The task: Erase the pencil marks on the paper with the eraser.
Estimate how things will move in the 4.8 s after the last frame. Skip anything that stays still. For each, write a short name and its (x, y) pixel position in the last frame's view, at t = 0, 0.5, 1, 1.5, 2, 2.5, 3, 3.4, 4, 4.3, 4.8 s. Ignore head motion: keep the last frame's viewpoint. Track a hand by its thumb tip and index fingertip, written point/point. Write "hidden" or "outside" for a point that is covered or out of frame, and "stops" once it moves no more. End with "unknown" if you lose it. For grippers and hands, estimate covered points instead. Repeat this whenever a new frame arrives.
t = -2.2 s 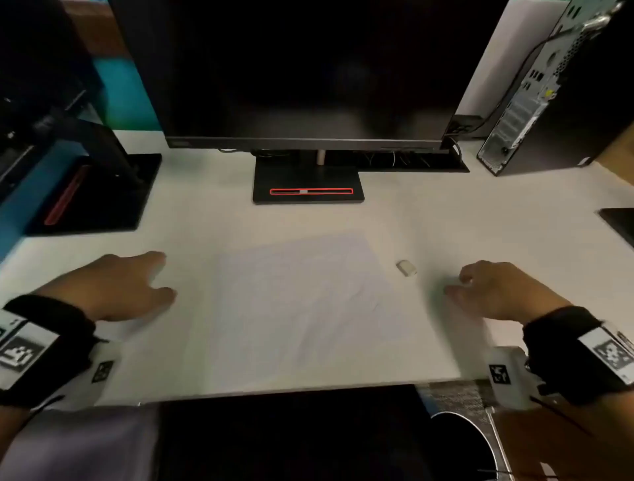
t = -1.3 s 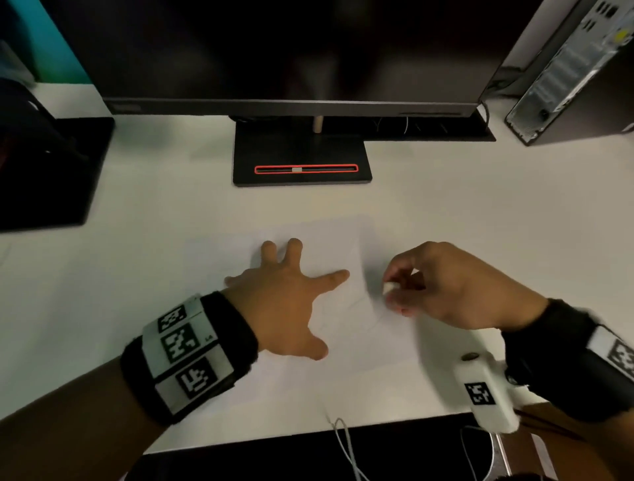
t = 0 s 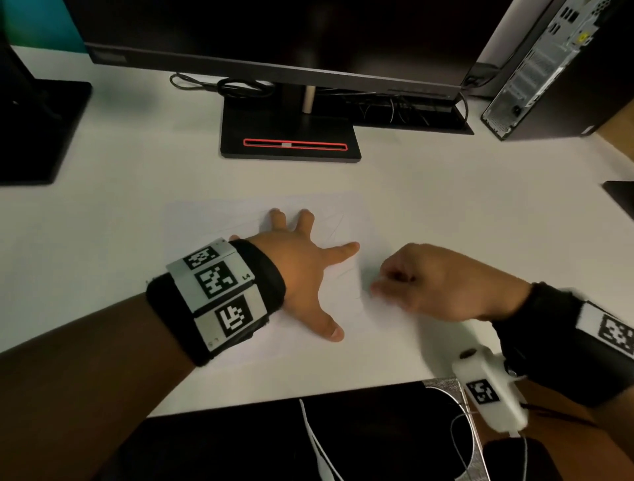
small white eraser: (377, 283) (380, 275) (376, 280) (366, 303) (369, 297) (376, 273) (375, 269) (370, 268) (370, 260) (362, 269) (372, 254)
right hand: (373, 284)/(404, 297) (380, 270)/(407, 285) (375, 276)/(408, 289) (367, 291)/(403, 304) (368, 291)/(400, 301) (373, 273)/(401, 283) (372, 266)/(401, 272) (370, 267)/(398, 276) (371, 257)/(395, 267) (363, 267)/(391, 273) (371, 250)/(394, 259)

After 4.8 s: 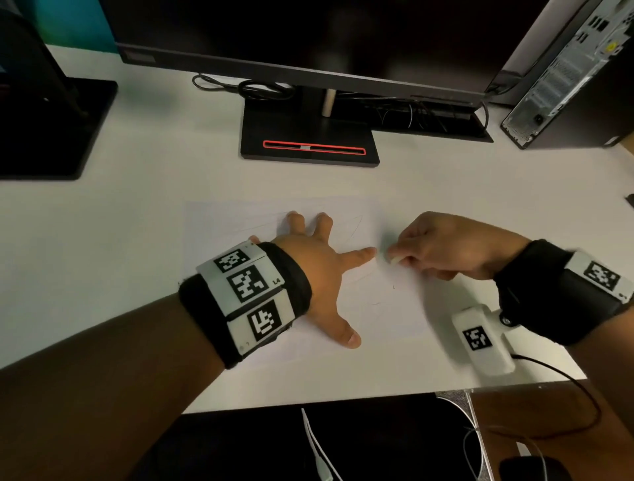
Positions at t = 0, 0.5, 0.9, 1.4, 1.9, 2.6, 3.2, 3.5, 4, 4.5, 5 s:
small white eraser: (389, 260) (374, 278) (382, 256) (373, 264) (362, 266) (360, 256) (367, 271) (373, 270) (358, 289) (372, 263) (384, 271)
left hand: (359, 346)/(372, 247) (354, 344)/(358, 232) (354, 346)/(347, 232) (354, 343)/(341, 230) (356, 344)/(341, 231) (354, 344)/(341, 232) (355, 345)/(342, 232) (355, 345)/(342, 231) (354, 346)/(341, 232) (354, 346)/(343, 233) (356, 347)/(355, 240)
right hand: (389, 256)/(413, 266) (375, 273)/(403, 280) (381, 256)/(404, 265) (373, 262)/(401, 267) (365, 261)/(391, 267) (359, 254)/(388, 262) (366, 264)/(397, 275) (367, 270)/(399, 281) (356, 287)/(391, 296) (368, 266)/(400, 268) (382, 274)/(398, 281)

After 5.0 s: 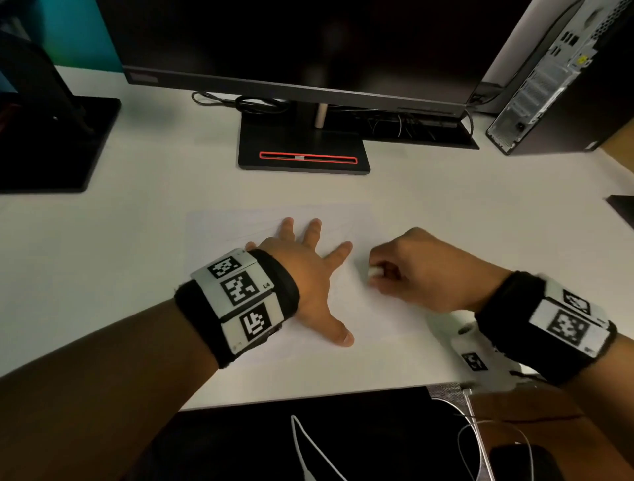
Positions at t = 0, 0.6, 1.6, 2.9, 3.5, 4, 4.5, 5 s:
small white eraser: (375, 272) (368, 271) (362, 297) (378, 292) (369, 306) (381, 290) (364, 309) (356, 320)
left hand: (350, 343)/(348, 243) (351, 343)/(350, 244) (352, 345)/(351, 244) (352, 344)/(361, 251) stops
right hand: (374, 275)/(389, 281) (366, 274)/(384, 279) (360, 302)/(382, 303) (374, 296)/(397, 302) (364, 312)/(391, 316) (376, 294)/(400, 299) (360, 317)/(384, 322) (352, 328)/(378, 335)

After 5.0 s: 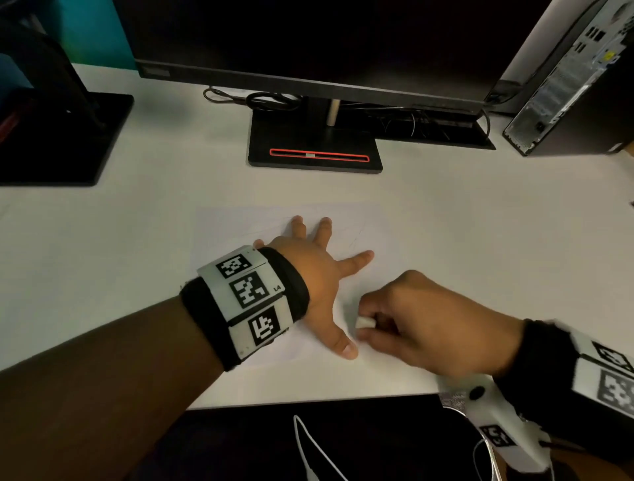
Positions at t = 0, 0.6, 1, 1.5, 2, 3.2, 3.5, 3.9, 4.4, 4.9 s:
small white eraser: (366, 322) (395, 276) (422, 257) (358, 309) (357, 299) (353, 268) (349, 263) (363, 234) (346, 252) (367, 225)
white sheet of paper with pencil marks: (300, 281) (294, 281) (293, 281) (290, 298) (290, 301) (296, 303) stops
left hand: (353, 357)/(371, 249) (325, 358)/(360, 239) (322, 363)/(325, 231) (319, 384)/(322, 244) (319, 388)/(319, 246) (342, 330)/(332, 235) stops
right hand: (361, 331)/(389, 339) (380, 282)/(391, 299) (416, 259)/(419, 264) (356, 296)/(343, 316) (353, 289)/(339, 314) (351, 270)/(372, 285) (346, 265)/(369, 278) (357, 235)/(375, 254) (343, 255)/(367, 270) (363, 224)/(377, 247)

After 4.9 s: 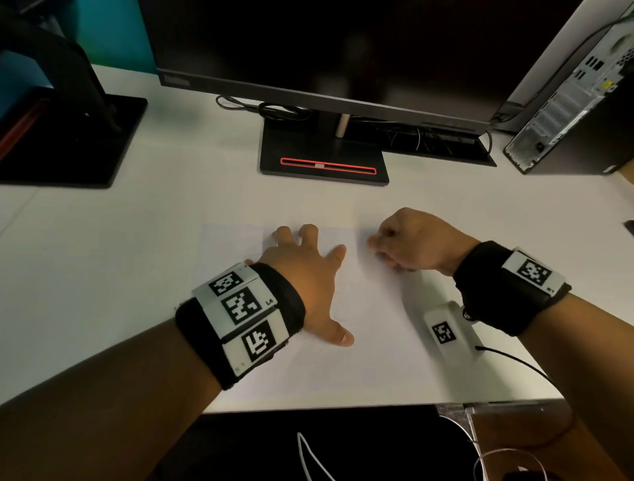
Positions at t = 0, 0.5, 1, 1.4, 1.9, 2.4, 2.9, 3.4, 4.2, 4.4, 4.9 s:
small white eraser: (374, 237) (362, 256) (366, 243) (355, 255) (349, 252) (352, 243) (343, 254) (333, 258) (344, 271) (350, 273) (339, 299)
left hand: (349, 342)/(339, 247) (348, 341)/(339, 246) (348, 341)/(338, 247) (347, 339)/(328, 238) (348, 339)/(315, 238) stops
right hand: (371, 236)/(383, 259) (359, 258)/(380, 277) (362, 244)/(380, 267) (353, 255)/(375, 276) (348, 252)/(369, 274) (351, 246)/(370, 267) (340, 255)/(363, 275) (331, 256)/(355, 275) (338, 276)/(363, 290) (343, 277)/(369, 290) (333, 303)/(365, 312)

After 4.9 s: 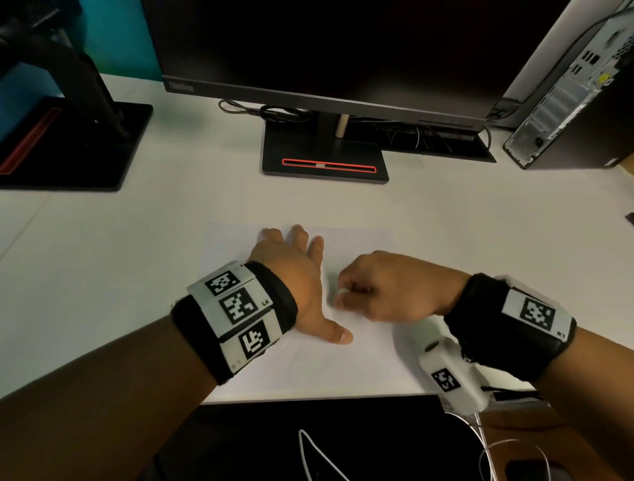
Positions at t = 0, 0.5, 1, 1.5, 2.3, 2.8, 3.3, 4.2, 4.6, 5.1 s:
small white eraser: (341, 293) (345, 268) (342, 299) (341, 293) (355, 304) (349, 303) (355, 302) (367, 285) (369, 288) (342, 317)
white sheet of paper with pencil marks: (307, 306) (307, 306) (307, 306) (307, 306) (307, 306) (307, 306) (307, 306) (314, 280) stops
left hand: (350, 331)/(321, 233) (351, 334)/(334, 242) (341, 351)/(330, 250) (339, 352)/(330, 246) (340, 355)/(329, 246) (341, 353)/(330, 245) (343, 352)/(330, 244) (328, 351)/(342, 261) (328, 350)/(348, 262) (331, 349)/(349, 260)
right hand: (336, 297)/(366, 305) (339, 272)/(365, 283) (335, 302)/(367, 310) (334, 298)/(365, 306) (346, 308)/(379, 314) (341, 310)/(370, 317) (346, 304)/(377, 310) (363, 287)/(384, 302) (361, 293)/(387, 302) (337, 320)/(368, 329)

